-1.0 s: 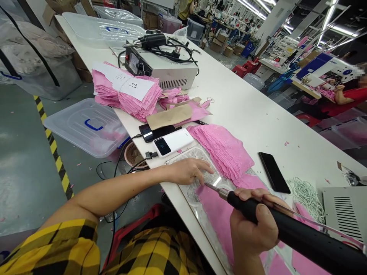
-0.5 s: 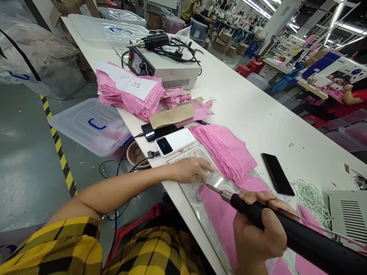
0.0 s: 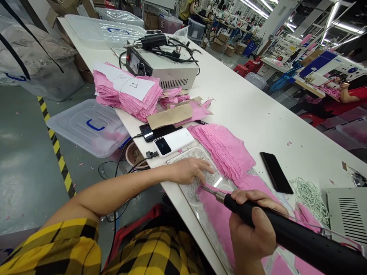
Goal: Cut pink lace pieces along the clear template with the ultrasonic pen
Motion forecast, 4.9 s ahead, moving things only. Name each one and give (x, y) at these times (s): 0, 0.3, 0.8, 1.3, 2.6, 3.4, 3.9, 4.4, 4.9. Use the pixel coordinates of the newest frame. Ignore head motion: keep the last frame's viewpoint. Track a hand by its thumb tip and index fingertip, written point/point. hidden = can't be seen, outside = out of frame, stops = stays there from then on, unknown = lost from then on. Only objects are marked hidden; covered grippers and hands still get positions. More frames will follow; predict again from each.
black ultrasonic cutting pen: (290, 232) (317, 249) (359, 265) (355, 265) (348, 257) outside outside outside outside
left hand: (190, 173)/(204, 187) (191, 173)/(204, 186) (214, 204)/(222, 203) (236, 228)/(239, 217) (238, 231)/(243, 221) (235, 229)/(239, 220) (248, 254)/(252, 238) (252, 263)/(257, 248) (231, 221)/(237, 208)
right hand: (253, 208)/(260, 206) (276, 216)/(285, 213) (308, 222)/(317, 223) (308, 222)/(316, 221) (302, 218)/(311, 219) (366, 259)/outside outside outside outside

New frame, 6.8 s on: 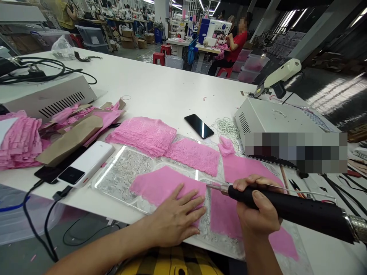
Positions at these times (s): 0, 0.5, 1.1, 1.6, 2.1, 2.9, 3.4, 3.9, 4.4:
black ultrasonic cutting pen: (288, 208) (286, 207) (293, 219) (290, 220) (287, 232) (270, 213) (251, 193) (240, 188) (225, 179)
left hand: (201, 232)/(207, 210) (201, 233)/(207, 210) (194, 240)/(202, 222) (194, 242)/(201, 224) (192, 250)/(199, 232) (175, 226)/(182, 210) (147, 198)/(154, 184) (145, 198)/(151, 184) (143, 199)/(149, 185)
right hand: (254, 193)/(258, 184) (252, 193)/(256, 186) (261, 207)/(261, 199) (255, 204)/(256, 198) (259, 221)/(259, 211) (250, 205)/(251, 197) (228, 184)/(232, 178) (218, 179)/(221, 173) (206, 173)/(209, 166)

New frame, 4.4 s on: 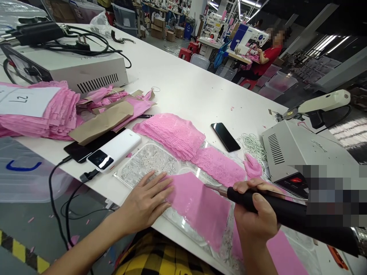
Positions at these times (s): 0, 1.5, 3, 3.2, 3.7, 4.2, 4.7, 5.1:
black ultrasonic cutting pen: (284, 212) (242, 188) (213, 185) (217, 184) (209, 188) outside outside outside
left hand: (168, 201)/(176, 188) (158, 203)/(165, 189) (151, 206)/(159, 196) (149, 207)/(158, 197) (147, 205)/(157, 197) (147, 191)/(157, 186) (241, 238)/(249, 234) (239, 207)/(240, 203)
right hand: (254, 196)/(260, 190) (219, 176)/(224, 173) (192, 175)/(198, 172) (196, 174)/(202, 172) (190, 179)/(194, 175) (312, 230)/(318, 215) (353, 250)/(355, 237) (357, 255)/(357, 241)

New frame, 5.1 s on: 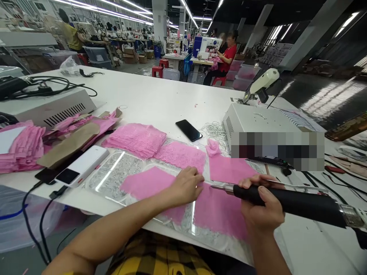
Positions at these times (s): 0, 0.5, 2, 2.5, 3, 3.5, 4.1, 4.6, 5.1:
black ultrasonic cutting pen: (288, 202) (350, 232) outside outside outside outside outside outside (355, 232)
left hand: (200, 186)/(201, 183) (219, 205)/(221, 199) (236, 229)/(248, 212) (237, 229)/(246, 212) (242, 231)/(246, 212) stops
right hand: (259, 188)/(261, 179) (317, 212)/(324, 201) outside outside outside (353, 251)/(360, 245) (328, 229)/(335, 223) (327, 228)/(332, 222) (305, 207)/(313, 202)

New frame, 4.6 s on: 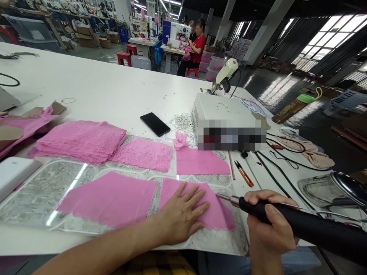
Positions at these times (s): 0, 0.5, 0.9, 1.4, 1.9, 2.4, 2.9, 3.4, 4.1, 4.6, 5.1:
black ultrasonic cutting pen: (302, 223) (285, 208) (281, 204) (297, 218) (303, 224) (304, 224) (277, 211) (223, 189) (210, 184) stops
right hand: (267, 208)/(270, 202) (252, 192)/(257, 186) (248, 190)/(253, 186) (264, 202)/(269, 195) (267, 208)/(270, 201) (266, 207)/(270, 201) (253, 199)/(256, 191) (202, 182)/(205, 174) (191, 178)/(195, 170) (193, 179)/(197, 170) (193, 180)/(197, 171)

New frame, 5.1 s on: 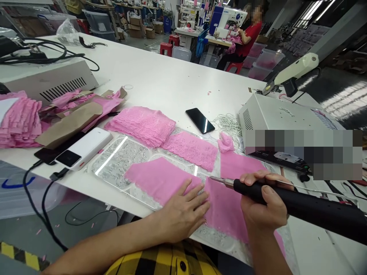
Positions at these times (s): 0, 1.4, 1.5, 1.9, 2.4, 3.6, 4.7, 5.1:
black ultrasonic cutting pen: (294, 204) (360, 232) (366, 236) (357, 233) (348, 230) (312, 216) (298, 216) (293, 221)
left hand: (207, 220)/(212, 204) (207, 218)/(212, 204) (207, 218)/(212, 205) (207, 218)/(211, 204) (207, 218)/(211, 204) (205, 232)/(207, 218) (199, 241)/(205, 225) (199, 242)/(205, 227)
right hand: (262, 189)/(268, 181) (320, 214)/(322, 208) (324, 216)/(326, 211) (312, 212)/(315, 204) (305, 210)/(309, 204) (280, 203)/(283, 195) (263, 203)/(262, 194) (258, 209)/(257, 203)

